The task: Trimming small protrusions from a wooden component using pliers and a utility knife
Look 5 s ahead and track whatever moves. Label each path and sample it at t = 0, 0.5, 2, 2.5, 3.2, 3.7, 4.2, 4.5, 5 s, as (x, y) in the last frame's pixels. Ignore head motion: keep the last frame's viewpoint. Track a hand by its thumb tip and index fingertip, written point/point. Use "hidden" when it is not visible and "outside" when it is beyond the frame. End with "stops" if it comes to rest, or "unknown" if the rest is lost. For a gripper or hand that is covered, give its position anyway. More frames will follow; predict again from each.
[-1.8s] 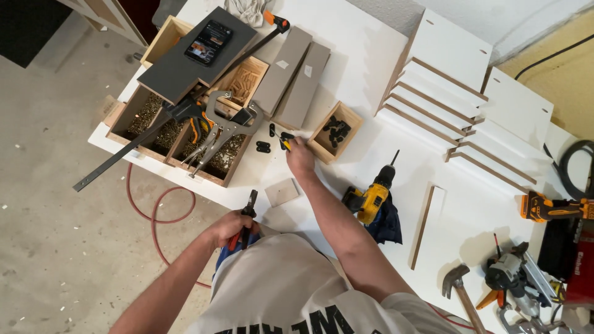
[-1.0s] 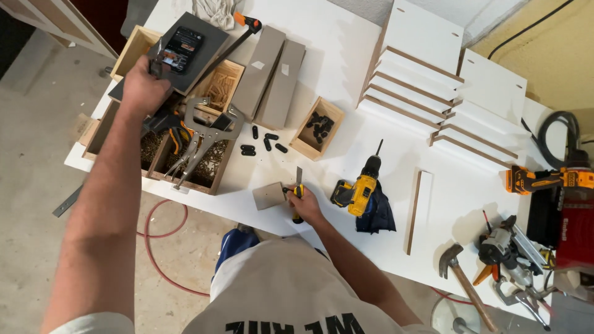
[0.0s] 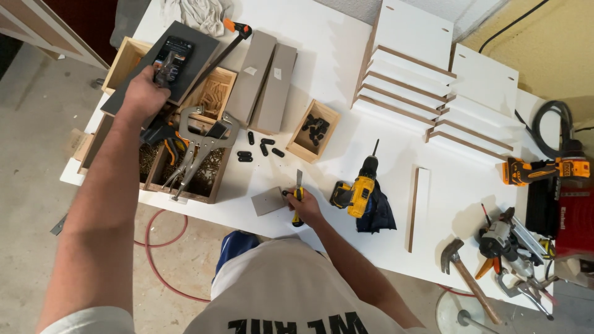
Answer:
pliers with red and black handles: (163, 72) (244, 203) (252, 208) (252, 210) stops
yellow utility knife: (298, 194) (297, 193) (287, 191) (285, 193) (274, 212) stops
small black oval piece: (285, 193) (283, 192) (273, 192) (273, 196) (266, 202) stops
left hand: (168, 92)/(160, 84) (245, 219)/(253, 206) (243, 219)/(243, 210) (252, 225)/(244, 213) (239, 219)/(237, 215) stops
right hand: (288, 195)/(289, 192) (286, 196)/(286, 189) (275, 193)/(272, 189) (274, 197)/(272, 194) (270, 219)/(279, 213) stops

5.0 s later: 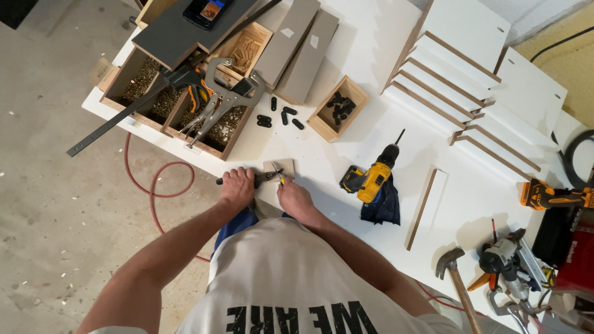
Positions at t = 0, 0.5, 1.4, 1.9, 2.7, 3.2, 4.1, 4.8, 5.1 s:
pliers with red and black handles: (259, 178) (259, 179) (260, 180) (260, 180) (260, 180) (260, 183) (262, 187) stops
small black oval piece: (279, 171) (280, 172) (281, 175) (282, 175) (281, 175) (281, 176) (283, 181) stops
right hand: (281, 187)/(289, 184) (281, 188)/(288, 184) (281, 191)/(289, 186) (282, 192)/(289, 188) (283, 191)/(289, 189) (283, 192)/(290, 186) stops

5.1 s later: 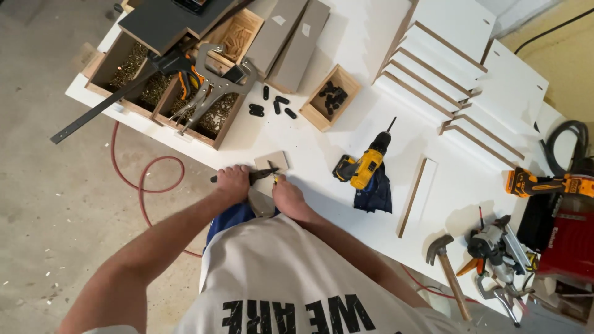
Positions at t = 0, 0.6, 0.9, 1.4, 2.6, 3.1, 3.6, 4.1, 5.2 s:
pliers with red and black handles: (253, 176) (249, 178) (256, 172) (304, 121) (223, 180) (239, 174) (243, 168) (246, 168) (250, 171)
yellow utility knife: (276, 179) (303, 161) (310, 145) (315, 179) (283, 113) (275, 156) (270, 163) (268, 164) (280, 178)
small black oval piece: (275, 170) (264, 165) (268, 154) hidden hidden hidden hidden hidden hidden
small black oval piece: (291, 113) (291, 113) (291, 113) hidden (282, 106) (265, 157) (260, 164) hidden (270, 161)
left hand: (244, 175)/(243, 172) (247, 191)/(241, 180) (258, 185)/(254, 180) (308, 127)/(309, 126) (226, 197)/(232, 194) (230, 181)/(228, 174) (233, 169)/(228, 157) (236, 169)/(232, 159) (245, 178)/(236, 171)
right hand: (276, 185)/(284, 179) (291, 166)/(301, 159) (304, 147)/(310, 145) (320, 163)/(309, 177) (283, 116)/(287, 108) (272, 162)/(273, 157) (269, 167)/(269, 162) (269, 168)/(268, 163) (275, 184)/(283, 179)

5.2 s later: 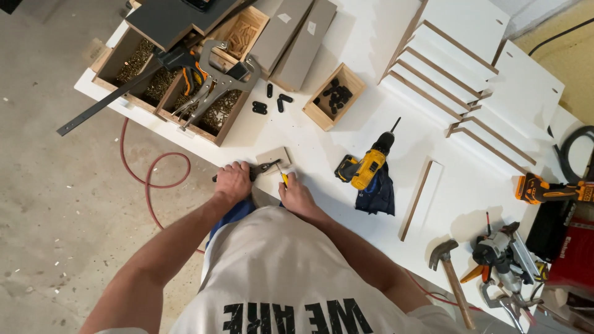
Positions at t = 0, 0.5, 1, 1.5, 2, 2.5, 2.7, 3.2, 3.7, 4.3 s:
left hand: (251, 177)/(241, 170) (245, 175)/(241, 170) (245, 173)/(242, 169) (244, 171)/(242, 167) (245, 172)/(242, 168) (244, 172)/(242, 169) (247, 178)/(244, 173) (244, 184)/(241, 181) (242, 186)/(238, 182) (239, 183)/(238, 180)

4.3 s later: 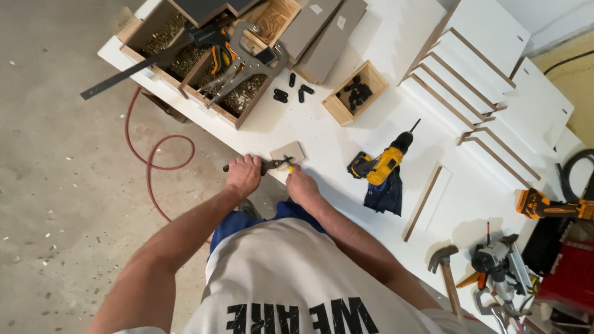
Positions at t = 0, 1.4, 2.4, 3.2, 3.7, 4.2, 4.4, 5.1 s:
pliers with red and black handles: (265, 166) (267, 174) (267, 175) (267, 175) (267, 175) (264, 174) (265, 177) (321, 135)
yellow utility knife: (291, 169) (292, 174) (291, 174) (291, 176) (291, 175) (308, 173) (317, 146) (341, 159)
small black oval piece: (288, 159) (289, 166) (289, 164) (289, 168) (288, 166) (280, 163) (280, 160) (341, 113)
left hand: (254, 168)/(253, 164) (257, 180)/(255, 175) (261, 185)/(256, 177) (256, 180)/(254, 177) (258, 180)/(256, 175) (262, 187)/(255, 177) (267, 189)/(261, 185) (326, 148)/(325, 144)
right hand: (290, 175)/(298, 171) (290, 183)/(298, 174) (289, 180)/(296, 177) (291, 183)/(297, 178) (291, 183)/(297, 178) (296, 181)/(303, 178) (310, 148)/(318, 143) (329, 155)/(333, 153)

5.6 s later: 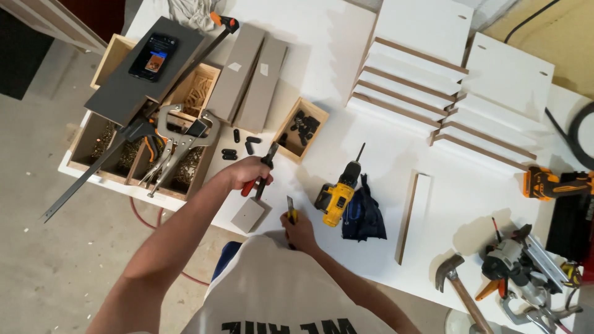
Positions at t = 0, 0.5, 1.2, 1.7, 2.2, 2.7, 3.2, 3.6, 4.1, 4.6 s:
pliers with red and black handles: (265, 162) (230, 236) (223, 236) (223, 261) (231, 247) (223, 229) (227, 231) stops
yellow utility knife: (292, 216) (246, 150) (270, 210) (249, 243) (251, 233) (260, 218) (250, 230) stops
small black oval piece: (249, 148) (252, 171) (256, 207) (239, 245) (246, 234) (239, 213) (246, 218) stops
left hand: (267, 177)/(272, 171) (233, 250)/(240, 240) (223, 250)/(233, 230) (221, 273)/(227, 252) (231, 261)/(224, 246) (222, 243)/(211, 235) (217, 240)/(215, 236) stops
right hand: (278, 221)/(284, 223) (242, 158)/(248, 147) (257, 213)/(260, 207) (238, 247)/(237, 244) (241, 241)/(241, 236) (253, 222)/(256, 210) (246, 238)/(256, 232) stops

